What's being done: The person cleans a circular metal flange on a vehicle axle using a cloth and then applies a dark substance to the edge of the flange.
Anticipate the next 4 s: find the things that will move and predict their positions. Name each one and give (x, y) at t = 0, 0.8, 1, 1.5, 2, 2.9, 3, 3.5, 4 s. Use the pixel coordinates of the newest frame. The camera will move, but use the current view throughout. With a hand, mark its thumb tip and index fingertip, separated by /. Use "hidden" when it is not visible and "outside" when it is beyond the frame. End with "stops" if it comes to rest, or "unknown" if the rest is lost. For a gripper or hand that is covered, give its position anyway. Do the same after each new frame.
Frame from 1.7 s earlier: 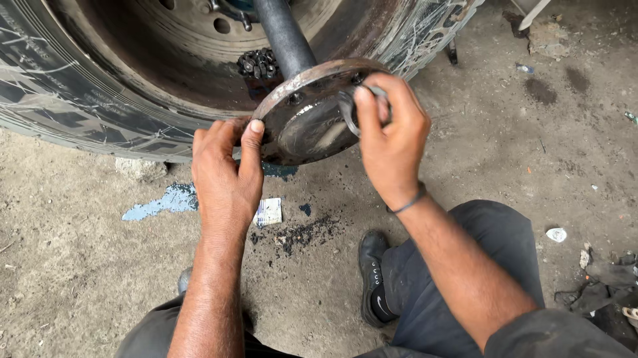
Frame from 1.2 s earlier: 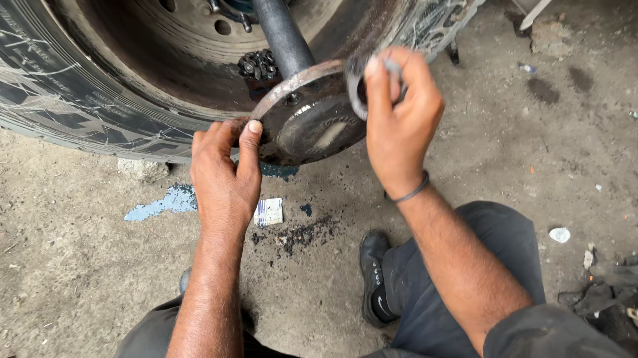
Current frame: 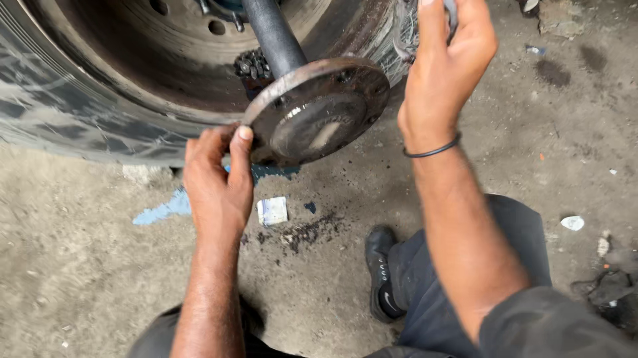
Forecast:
axle shaft with round rusty flange: (313, 107) (314, 109) (316, 111) (314, 108) (305, 112) (307, 117) (304, 115) (298, 112) (295, 117)
flat metal ring: (419, 28) (383, 114) (401, 65) (395, 110) (394, 111) (394, 114) (398, 119) (407, 104) (395, 100)
left hand: (247, 130)/(244, 137) (249, 129)/(247, 136) (252, 129)/(250, 140) (250, 126)/(249, 133) (248, 126)/(244, 131) (249, 126)/(242, 134) (244, 124)/(238, 130) (228, 130)/(225, 128) (225, 138)/(226, 133)
right hand: (424, 3)/(420, 11) (389, 87)/(390, 86) (405, 42)/(407, 44) (392, 96)/(396, 91) (344, 89)/(348, 83) (391, 103)/(395, 101) (397, 106)/(401, 103) (418, 97)/(415, 88) (404, 95)/(396, 83)

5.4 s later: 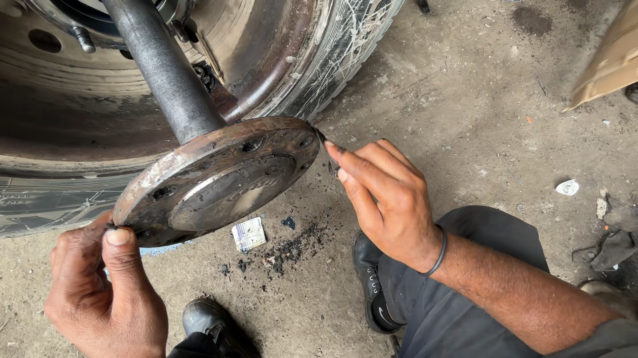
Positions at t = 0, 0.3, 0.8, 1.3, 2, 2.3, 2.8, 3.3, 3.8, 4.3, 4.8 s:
flat metal ring: (327, 149) (323, 141) (316, 127) (323, 153) (331, 166) (321, 175) (312, 174) (313, 156) (314, 147) (316, 139) (325, 137)
right hand: (347, 170)/(331, 144) (360, 156)/(344, 143) (331, 127)/(315, 118) (332, 140)/(319, 133) (321, 150)/(326, 154) (315, 157)/(317, 155) (308, 155)/(308, 150) (304, 152)/(315, 144) (298, 139)/(308, 138) (303, 131)/(315, 128) (309, 135)/(319, 129)

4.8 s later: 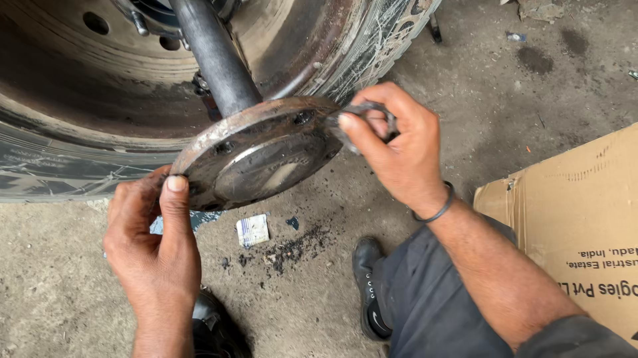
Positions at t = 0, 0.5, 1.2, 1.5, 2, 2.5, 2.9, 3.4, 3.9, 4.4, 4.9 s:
axle shaft with round rusty flange: (259, 149) (256, 153) (261, 152) (265, 150) (260, 145) (249, 144) (255, 143) (253, 143) (253, 143) (250, 137) (247, 138)
flat metal ring: (363, 125) (358, 126) (351, 130) (358, 143) (351, 140) (318, 134) (333, 146) (341, 138) (348, 130) (351, 129) (336, 131)
right hand: (348, 122)/(358, 117) (344, 118)/(353, 112) (338, 117)/(348, 115) (337, 122)/(349, 119) (339, 128)/(350, 123) (323, 133)/(340, 124) (335, 146)/(344, 142) (335, 145)/(348, 139) (345, 139)/(360, 135) (350, 130)/(367, 120) (335, 133)/(354, 126)

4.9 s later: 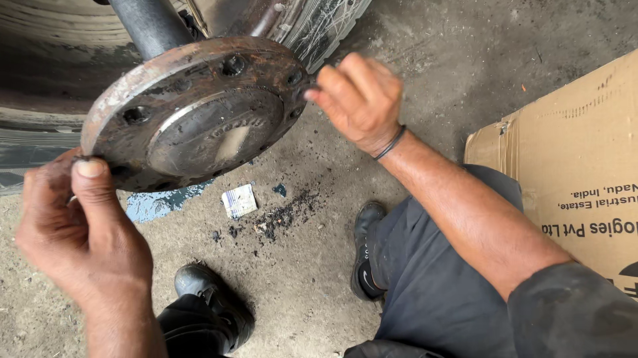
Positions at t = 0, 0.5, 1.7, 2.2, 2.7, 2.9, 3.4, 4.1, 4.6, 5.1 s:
axle shaft with round rusty flange: (195, 111) (194, 104) (185, 113) (191, 112) (199, 109) (196, 108) (204, 106) (204, 110) (211, 106) (224, 102)
flat metal ring: (305, 93) (290, 72) hidden (309, 86) (301, 92) (298, 98) (314, 92) (337, 84) (323, 70) (331, 38)
left hand: (96, 166)/(109, 167) (94, 175)/(118, 177) (91, 188)/(116, 177) (97, 186)/(123, 176) (106, 181)/(131, 170) (101, 183)/(129, 172) (108, 178)/(132, 166) (112, 181)/(132, 169) (117, 169)/(137, 159) (135, 168)/(156, 170)
right hand: (304, 95)/(325, 85) (287, 81)/(310, 57) (296, 101)/(316, 92) (303, 92)/(323, 83) (303, 96)/(323, 85) (292, 103)/(309, 89) (301, 113)/(316, 98) (320, 67)/(328, 74) (324, 56)/(322, 62) (325, 22)/(322, 17)

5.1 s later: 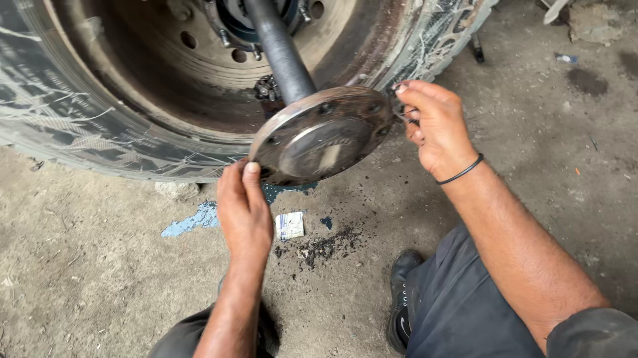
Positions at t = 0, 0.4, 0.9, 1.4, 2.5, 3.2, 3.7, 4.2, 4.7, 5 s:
axle shaft with round rusty flange: (319, 133) (315, 144) (324, 139) (311, 140) (303, 148) (303, 132) (304, 145) (319, 141) stops
flat metal ring: (405, 103) (356, 99) (411, 102) (332, 112) hidden (299, 142) (330, 151) (319, 165) (308, 177) (303, 172)
left hand: (252, 166)/(259, 172) (274, 145)/(258, 140) (270, 182)/(253, 174) (266, 164)/(260, 161) (231, 139)/(257, 166) (229, 139)/(256, 171) (228, 144)/(251, 168) (231, 140)/(251, 176) (232, 141)/(253, 173) (233, 142)/(257, 172)
right hand: (403, 93)/(400, 89) (346, 79)/(342, 73) (407, 81)/(406, 74) (339, 92)/(330, 85) (321, 125)/(315, 116) (302, 133)/(304, 128) (317, 136)/(315, 132) (301, 161)/(301, 155) (295, 164)/(296, 158) (293, 160)/(294, 152)

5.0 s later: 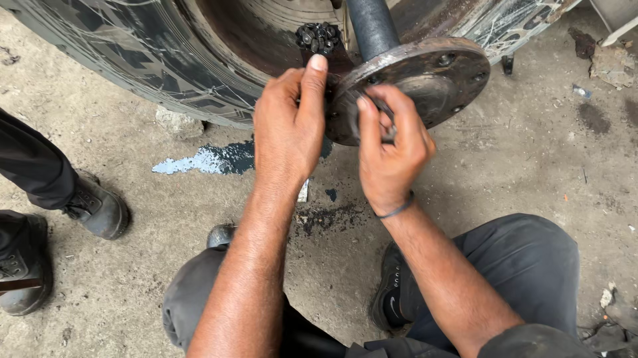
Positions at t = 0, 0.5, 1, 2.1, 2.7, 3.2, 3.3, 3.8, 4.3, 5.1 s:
axle shaft with round rusty flange: (407, 84) (404, 84) (409, 80) (406, 68) (411, 85) (395, 82) (394, 82) (407, 91) (412, 84) (411, 96)
flat metal ring: (377, 115) (377, 126) (380, 116) (383, 108) (397, 123) (415, 100) (416, 101) (464, 107) (407, 114) (448, 110)
left hand: (319, 60)/(320, 105) (320, 55)/(319, 97) (317, 57)/(314, 111) (318, 58)/(308, 111) (322, 60)/(320, 102) (318, 60)/(307, 114) (319, 60)/(308, 110) (342, 73)/(325, 102) (344, 75)/(326, 102) (344, 87)/(324, 105)
right hand: (369, 100)/(376, 92) (369, 109)/(380, 104) (376, 101)/(385, 94) (381, 88)/(392, 79) (391, 97)/(401, 94) (410, 81)/(421, 81) (412, 85)/(422, 81) (456, 73)/(472, 71) (414, 93)/(431, 87) (451, 96)/(468, 89)

